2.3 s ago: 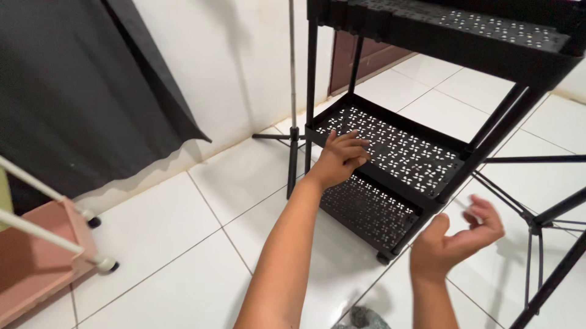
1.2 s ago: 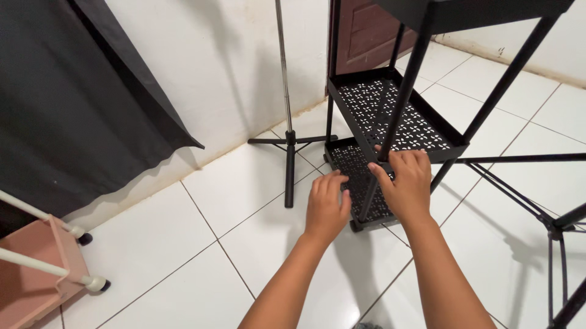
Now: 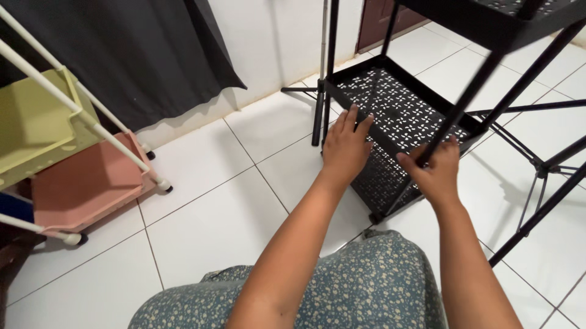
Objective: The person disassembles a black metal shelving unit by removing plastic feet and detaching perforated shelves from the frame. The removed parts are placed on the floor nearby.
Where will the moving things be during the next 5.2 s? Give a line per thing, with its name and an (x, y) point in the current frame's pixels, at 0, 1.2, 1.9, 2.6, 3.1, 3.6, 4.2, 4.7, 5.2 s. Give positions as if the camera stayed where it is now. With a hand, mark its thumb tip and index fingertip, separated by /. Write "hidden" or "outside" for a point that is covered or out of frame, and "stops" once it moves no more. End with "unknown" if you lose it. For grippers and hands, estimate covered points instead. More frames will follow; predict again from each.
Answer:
black metal shelving unit: (421, 82) (324, 87) (235, 129) (238, 162) (233, 193) (202, 207) (220, 199) (214, 198) (220, 202)
pastel tiered rolling cart: (46, 128) (46, 128) (46, 128) (46, 128) (46, 128) (46, 128) (46, 128) outside (8, 102)
black plastic caster wheel: (375, 218) (392, 230) (434, 216) (451, 174) (425, 161) hidden hidden hidden hidden
black plastic caster wheel: hidden hidden hidden (411, 118) (378, 111) (331, 110) stops
left hand: (369, 147)/(370, 118) (316, 168)/(304, 162) (293, 198)/(286, 196) (297, 210)/(297, 202) (290, 223)/(288, 218) (213, 228)/(220, 232) (36, 144)/outside (46, 138)/(38, 134) (134, 118)/(132, 118)
right hand: (398, 160)/(412, 167) (398, 149)/(399, 161) (350, 153)/(365, 157) (311, 180)/(329, 162) (280, 201)/(304, 185) (203, 199)/(220, 150) (184, 165)/(204, 145) (175, 163)/(201, 150) (183, 164)/(205, 150)

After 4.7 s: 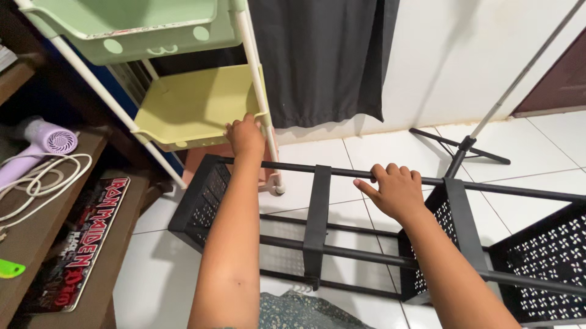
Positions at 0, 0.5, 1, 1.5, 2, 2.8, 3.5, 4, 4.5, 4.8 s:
black metal shelving unit: (375, 230) (379, 237) (390, 237) (384, 237) (386, 236) (387, 237) (385, 243) (384, 245) (378, 221) (367, 215)
pastel tiered rolling cart: (200, 105) (275, 99) (384, 94) (417, 85) (425, 82) (418, 76) (421, 90) stops
left hand: (257, 123)/(252, 119) (327, 130)/(323, 129) (432, 128)/(431, 127) (461, 113)/(460, 108) (429, 114)/(443, 105) (413, 108)/(428, 98) (414, 171)/(397, 160) (403, 201)/(403, 179) (381, 175)/(395, 164) (371, 169)/(385, 155)
right hand: (356, 184)/(377, 179) (360, 187)/(380, 181) (432, 174)/(444, 161) (441, 191)/(451, 183) (437, 185)/(448, 193) (439, 186)/(451, 196) (437, 185)/(453, 198) (446, 183)/(456, 195) (449, 193)/(468, 177) (538, 225)/(571, 209)

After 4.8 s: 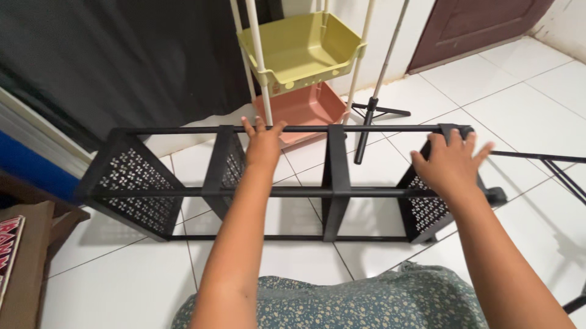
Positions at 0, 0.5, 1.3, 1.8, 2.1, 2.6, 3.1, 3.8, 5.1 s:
black metal shelving unit: (279, 183) (260, 176) (225, 177) (221, 174) stops
black plastic caster wheel: (495, 196) (470, 193) (407, 190) (400, 183) (396, 180) stops
black plastic caster wheel: (466, 132) (444, 130) (395, 128) (385, 125) stops
left hand: (274, 138)/(285, 122) (283, 129)/(283, 113) (346, 172)/(338, 183) (334, 167)/(327, 176) (334, 163)/(328, 173) (361, 159)/(347, 152) (360, 159)/(349, 168) stops
right hand: (412, 153)/(432, 134) (414, 166)/(415, 165) (354, 162)/(363, 166) (358, 172)/(381, 149) (372, 187)/(389, 173) (371, 189)/(390, 181) (371, 186)/(392, 183) stops

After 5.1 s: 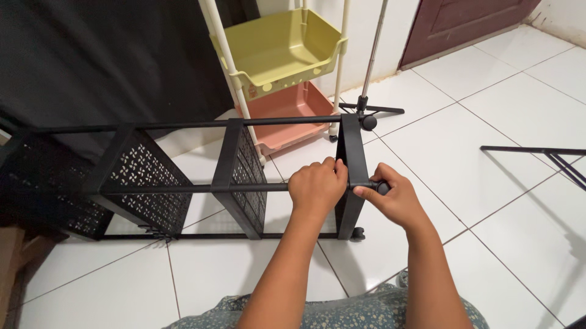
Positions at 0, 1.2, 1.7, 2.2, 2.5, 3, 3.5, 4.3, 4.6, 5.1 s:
right hand: (354, 191)/(377, 190) (354, 189)/(376, 190) (354, 190)/(376, 190) (355, 192)/(375, 186) (354, 185)/(369, 181) (353, 186)/(373, 192) (355, 187)/(375, 191) (356, 187)/(377, 190) (356, 185)/(374, 190) (356, 186)/(379, 187)

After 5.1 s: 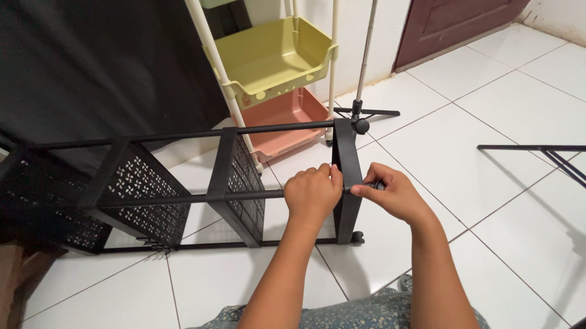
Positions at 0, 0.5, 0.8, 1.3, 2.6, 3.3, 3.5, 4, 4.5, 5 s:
black metal shelving unit: (188, 190) (188, 190) (188, 189) (187, 190) (186, 190) (258, 178) stops
black plastic caster wheel: (378, 186) (378, 186) (376, 188) (378, 187) (379, 188) (454, 182) (489, 199) (525, 252) (507, 261) (509, 263)
left hand: (333, 167)/(326, 180) (333, 167)/(325, 179) (333, 167)/(326, 179) (332, 167)/(324, 179) (332, 167)/(326, 180) (416, 180)/(420, 168) (468, 192)/(470, 180) (503, 232)/(500, 222) (476, 239)/(482, 228) (470, 217)/(473, 206)
right hand: (350, 190)/(373, 190) (350, 189)/(372, 190) (351, 191)/(378, 194) (350, 187)/(371, 191) (350, 190)/(371, 192) (454, 171)/(452, 186) (486, 203)/(488, 195) (515, 245)/(522, 237) (495, 264)/(499, 251) (490, 232)/(497, 217)

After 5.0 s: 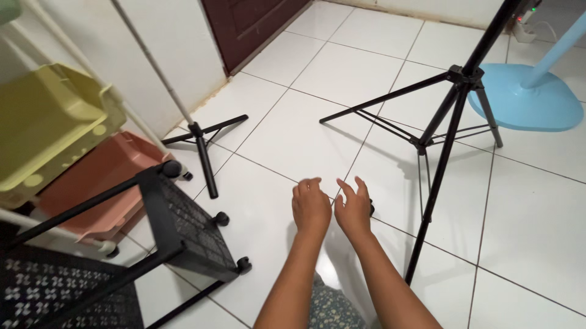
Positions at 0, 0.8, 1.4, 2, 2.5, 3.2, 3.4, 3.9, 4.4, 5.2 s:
black metal shelving unit: (92, 265) (92, 265) outside outside outside outside outside stops
black plastic caster wheel: (171, 169) (171, 169) (171, 169) (183, 191) (200, 185) (201, 184) (200, 183) (203, 183) stops
left hand: (318, 192)/(318, 181) (180, 198)/(164, 180) (130, 182)/(117, 182) (145, 198)/(130, 201) (160, 184)/(159, 194) stops
right hand: (339, 196)/(339, 180) (200, 202)/(195, 183) (143, 249)/(156, 197) (153, 284)/(170, 225) (179, 191)/(183, 175) (180, 185)/(184, 182) stops

